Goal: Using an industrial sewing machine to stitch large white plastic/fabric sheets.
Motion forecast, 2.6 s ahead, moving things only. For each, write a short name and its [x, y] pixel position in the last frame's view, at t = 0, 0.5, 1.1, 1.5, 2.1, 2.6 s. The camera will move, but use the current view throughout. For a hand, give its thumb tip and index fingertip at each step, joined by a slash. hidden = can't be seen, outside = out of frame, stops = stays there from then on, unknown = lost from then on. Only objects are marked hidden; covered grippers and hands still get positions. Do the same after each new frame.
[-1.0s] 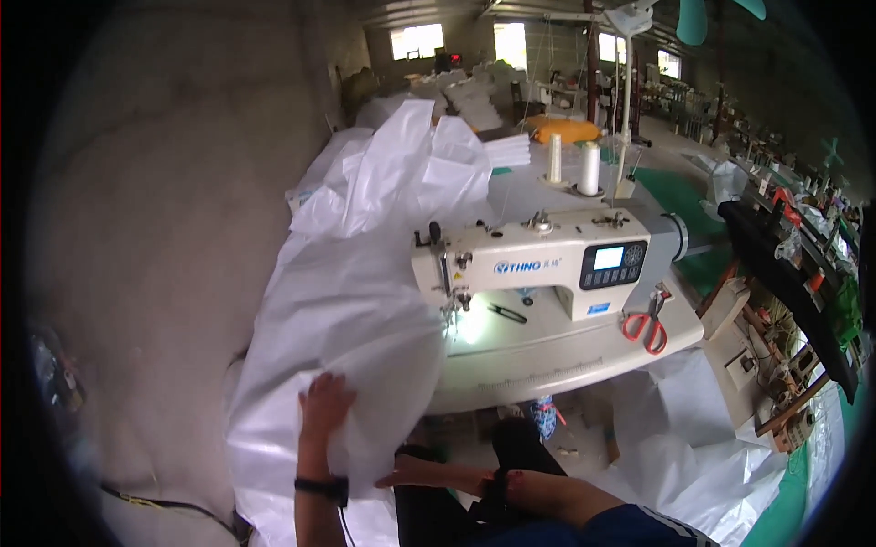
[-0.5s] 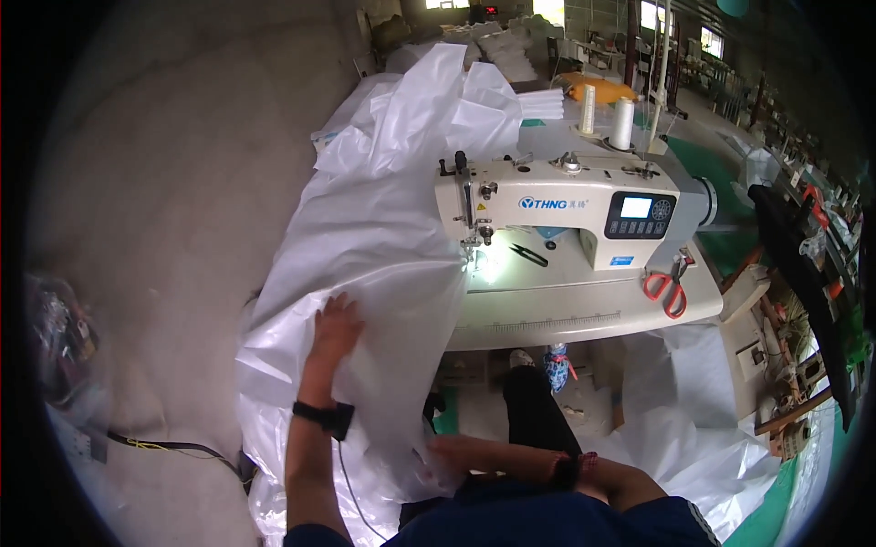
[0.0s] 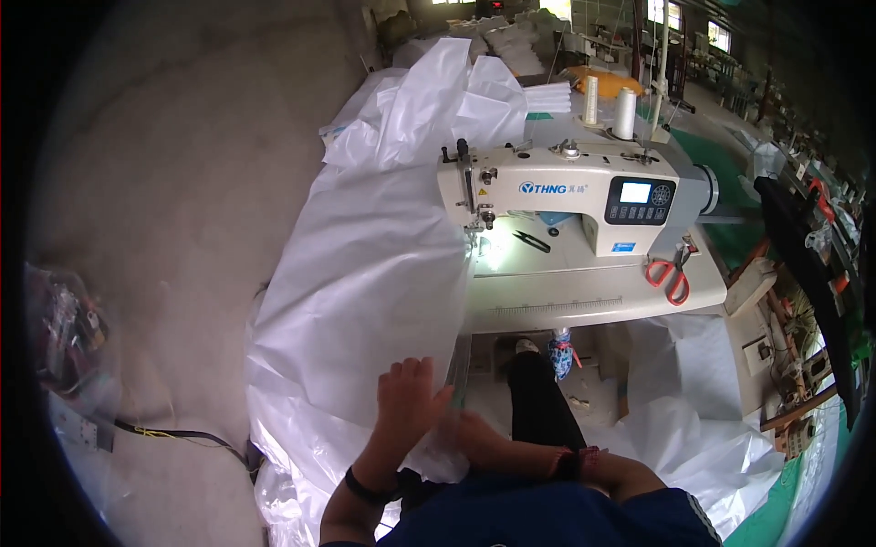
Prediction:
large white plastic sheet: [367, 294] [366, 303] [365, 297] [366, 298] [364, 308] [364, 313]
left hand: [437, 382]/[426, 362] [419, 405]/[424, 381] [418, 392]/[424, 382] [384, 381]/[385, 378] [377, 388]/[373, 387] [417, 406]/[415, 404]
right hand: [440, 428]/[430, 423] [458, 379]/[456, 381] [435, 414]/[431, 413] [407, 431]/[402, 427] [414, 410]/[426, 409] [416, 441]/[420, 442]

